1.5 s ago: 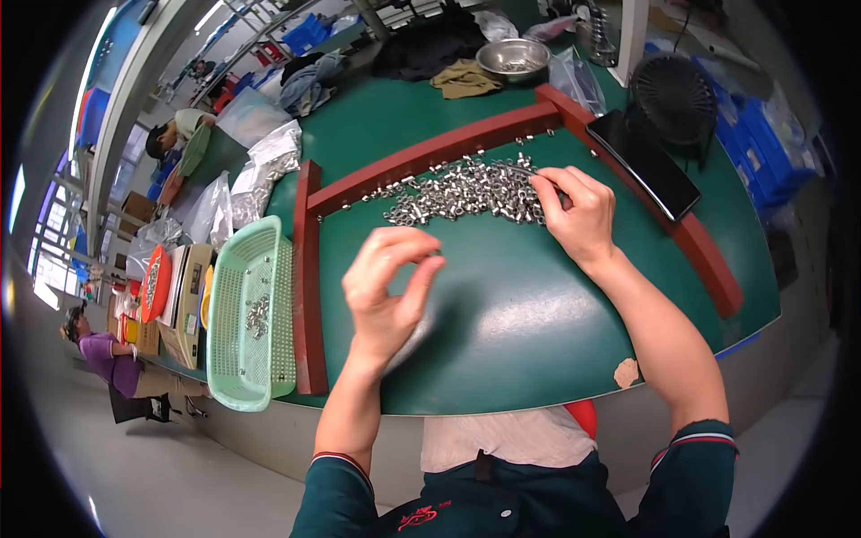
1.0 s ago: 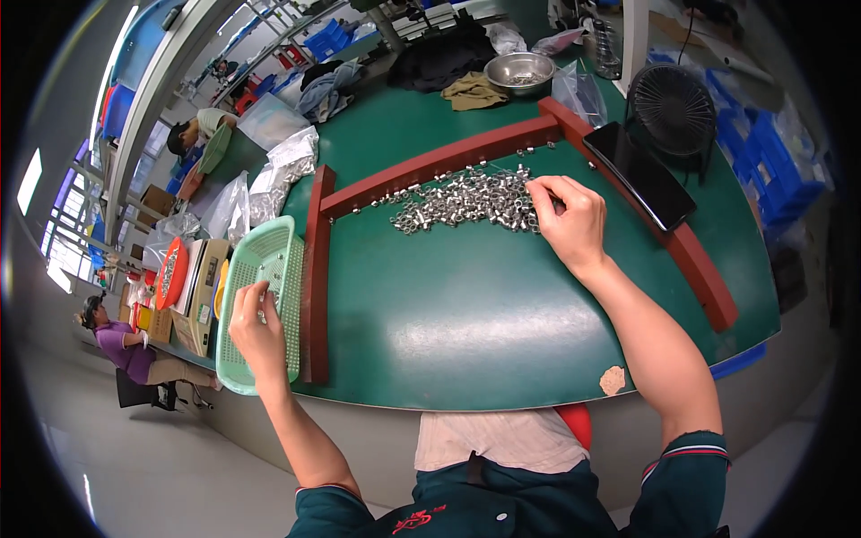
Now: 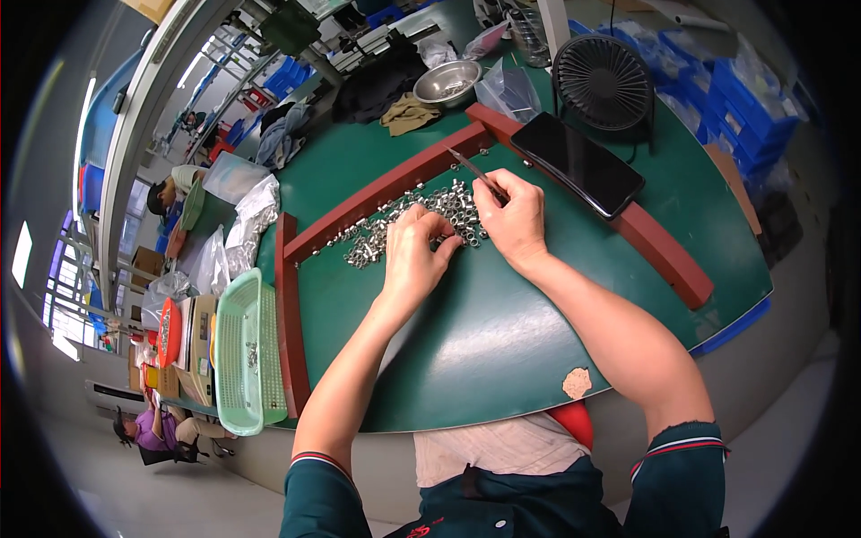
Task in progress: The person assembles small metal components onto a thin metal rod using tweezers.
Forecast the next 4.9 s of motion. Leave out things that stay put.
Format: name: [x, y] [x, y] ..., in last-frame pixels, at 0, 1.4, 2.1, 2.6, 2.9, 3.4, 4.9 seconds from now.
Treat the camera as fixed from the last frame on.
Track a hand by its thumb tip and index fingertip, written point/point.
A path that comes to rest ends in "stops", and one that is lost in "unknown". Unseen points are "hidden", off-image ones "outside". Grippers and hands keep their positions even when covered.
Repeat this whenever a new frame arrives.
thin metal scalpel-like tool: [478, 174] [449, 217] [422, 270] [420, 274] [417, 275] [424, 281] [418, 305]
small silver metal nut: hidden [370, 274] [393, 286] [395, 287] [391, 286] [395, 283] [388, 280]
left hand: [456, 240]/[444, 234] [355, 271]/[373, 267] [382, 280]/[393, 279] [388, 284]/[395, 286] [384, 283]/[391, 283] [385, 278]/[390, 277] [378, 271]/[383, 269]
right hand: [478, 183]/[483, 190] [444, 234]/[445, 221] [437, 270]/[437, 258] [436, 276]/[434, 263] [438, 275]/[440, 274] [437, 294]/[446, 295] [418, 301]/[419, 328]

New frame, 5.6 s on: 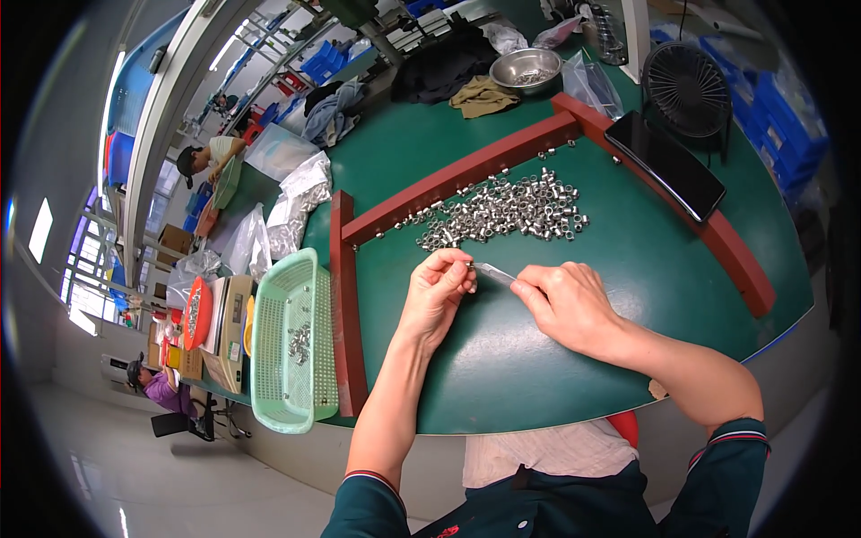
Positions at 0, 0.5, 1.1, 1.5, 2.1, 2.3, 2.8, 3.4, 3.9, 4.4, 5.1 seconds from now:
thin metal scalpel-like tool: [504, 277] [513, 304] [527, 302] [511, 252] [515, 264] [514, 266] [509, 266] [509, 260] [506, 267] [503, 277] [509, 265]
left hand: [460, 261]/[466, 258] [467, 262]/[467, 258] [457, 258]/[459, 251] [448, 259]/[457, 253] [471, 269]/[479, 268] [474, 273]/[481, 275] [469, 274]/[476, 272] [464, 266]/[477, 266] [464, 272]/[472, 270] [460, 266]/[468, 263] [467, 274]/[469, 265]
right hand: [517, 283]/[530, 295] [509, 293]/[501, 323] [515, 276]/[500, 313] [529, 260]/[543, 258] [532, 267]/[534, 253] [539, 265]/[539, 256] [542, 270]/[539, 267] [527, 266]/[536, 260] [524, 274]/[534, 269] [517, 301]/[519, 303] [524, 273]/[536, 266]

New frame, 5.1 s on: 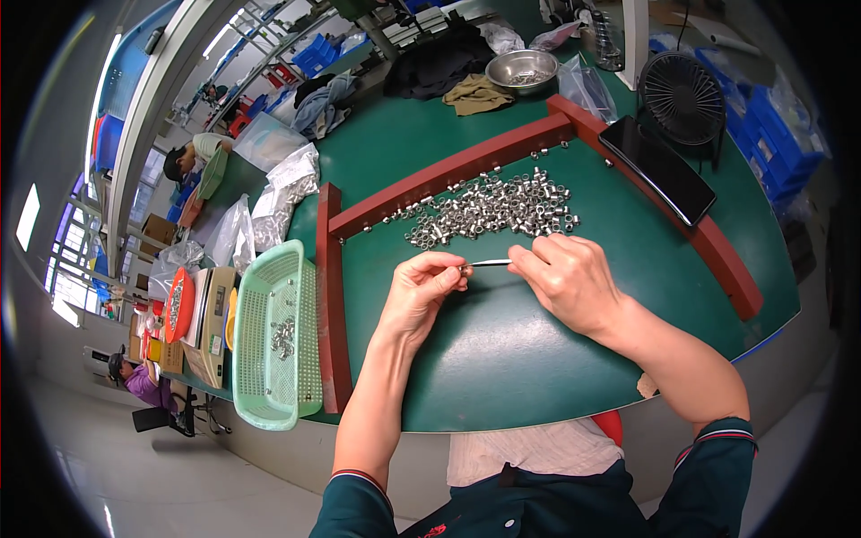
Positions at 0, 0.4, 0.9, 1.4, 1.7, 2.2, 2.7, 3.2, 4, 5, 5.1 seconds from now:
thin metal scalpel-like tool: [499, 262] [493, 273] [500, 258] [498, 265] [497, 259] [498, 255] [499, 261] [504, 252] [499, 258] [510, 245] [509, 248]
small silver metal nut: [465, 270] [463, 263] [459, 256] [462, 261] [461, 265] [458, 260] [452, 255] [453, 255] [462, 262] stops
left hand: [456, 269]/[458, 261] [457, 268]/[456, 255] [452, 262]/[450, 249] [456, 264]/[452, 252] [455, 266]/[456, 253] [449, 261]/[455, 254] [447, 254]/[449, 247] [447, 255]/[450, 250] [457, 264]/[459, 253] stops
right hand: [514, 270]/[526, 264] [507, 282]/[507, 284] [514, 266]/[521, 260] [515, 272]/[516, 262] [516, 267]/[517, 248] [520, 262]/[517, 248] [516, 265]/[518, 258] [515, 258]/[514, 254] [519, 265]/[517, 249] [529, 249]/[527, 242] [528, 252]/[529, 245]

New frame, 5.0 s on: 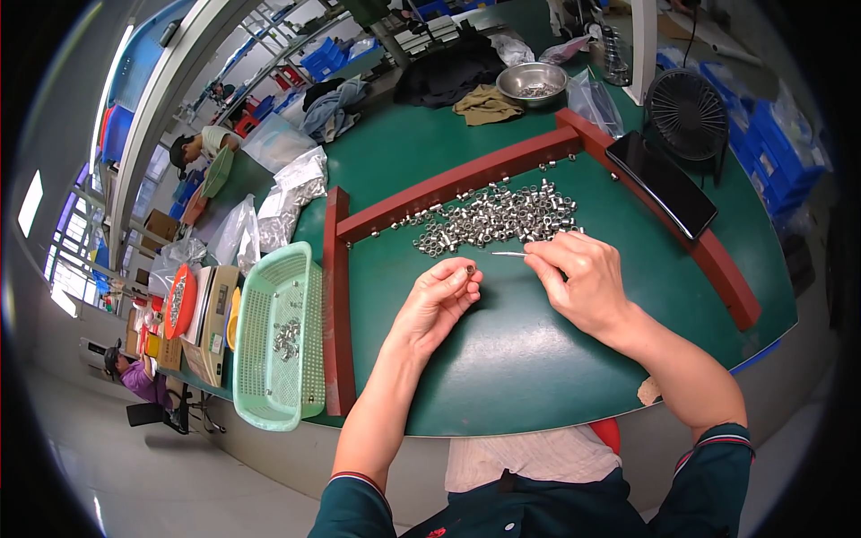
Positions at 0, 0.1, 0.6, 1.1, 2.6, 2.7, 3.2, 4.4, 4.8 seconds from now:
thin metal scalpel-like tool: [518, 254] [517, 257] [512, 271] [520, 248] [524, 243] [523, 243] [524, 241] [525, 248] [523, 249]
left hand: [463, 268]/[470, 262] [464, 267]/[469, 261] [463, 266]/[471, 265] [464, 261]/[474, 280] [436, 260]/[426, 263] [432, 255]/[423, 258] [429, 253]/[421, 255] [452, 253]/[470, 250] [450, 251]/[468, 253]
right hand: [536, 259]/[535, 251] [535, 262]/[537, 255] [527, 273]/[533, 272] [534, 256]/[540, 250] [538, 250]/[542, 246] [538, 250]/[542, 245] [540, 248]/[544, 244] [540, 254]/[541, 249] [538, 255]/[540, 250]

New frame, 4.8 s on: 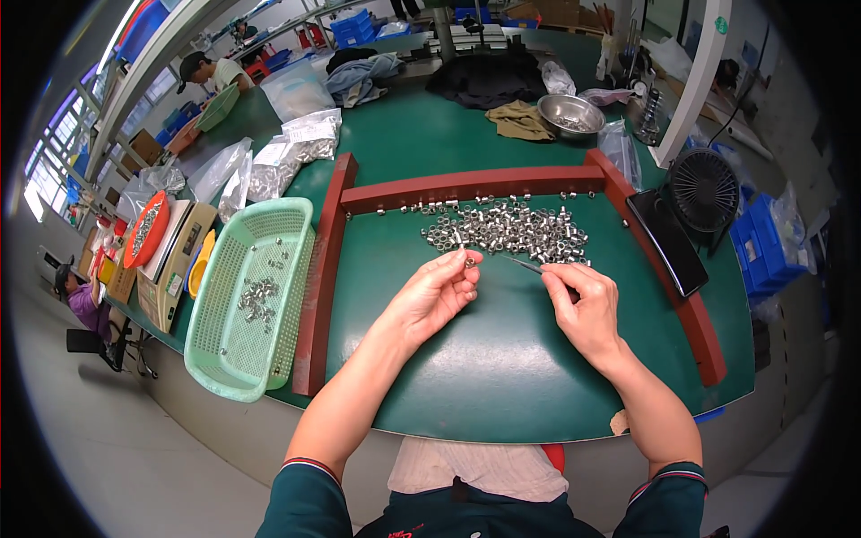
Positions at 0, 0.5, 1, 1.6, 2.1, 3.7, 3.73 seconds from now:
left hand: [462, 249]/[478, 256] [461, 249]/[475, 258] [461, 248]/[476, 254] [460, 247]/[475, 260] [465, 250]/[480, 263] [476, 265]/[493, 264] [476, 265]/[493, 264]

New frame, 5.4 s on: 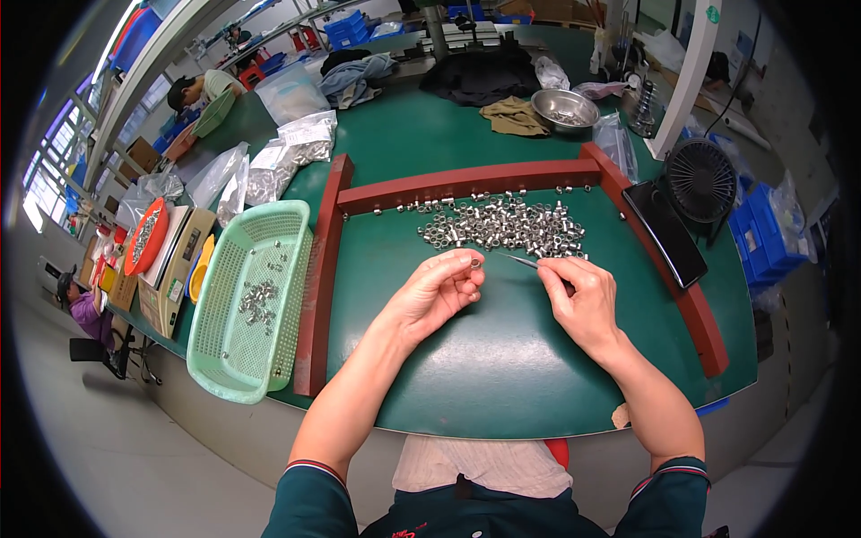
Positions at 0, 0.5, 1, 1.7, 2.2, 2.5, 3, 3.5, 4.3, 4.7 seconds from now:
thin metal scalpel-like tool: [530, 264] [573, 221] [600, 207] [585, 204] [580, 207] [578, 209] [575, 212] [577, 219] [575, 218] hidden
small silver metal nut: hidden hidden hidden hidden hidden hidden [485, 225] [468, 250] [477, 256] [478, 256]
left hand: [468, 257]/[480, 259] [342, 213]/[356, 206] [447, 217]/[445, 233] [476, 237]/[473, 228] [480, 235]/[480, 228] [485, 233]/[485, 225] [481, 222]/[479, 221] [457, 242]/[470, 239] [469, 252]/[480, 244] [472, 251]/[484, 246]
right hand: [544, 271]/[545, 267] [580, 231]/[575, 229] [600, 217]/[595, 213] [591, 218]/[585, 218] [587, 222]/[581, 222] [587, 222]/[581, 222] [583, 227]/[579, 225] stops

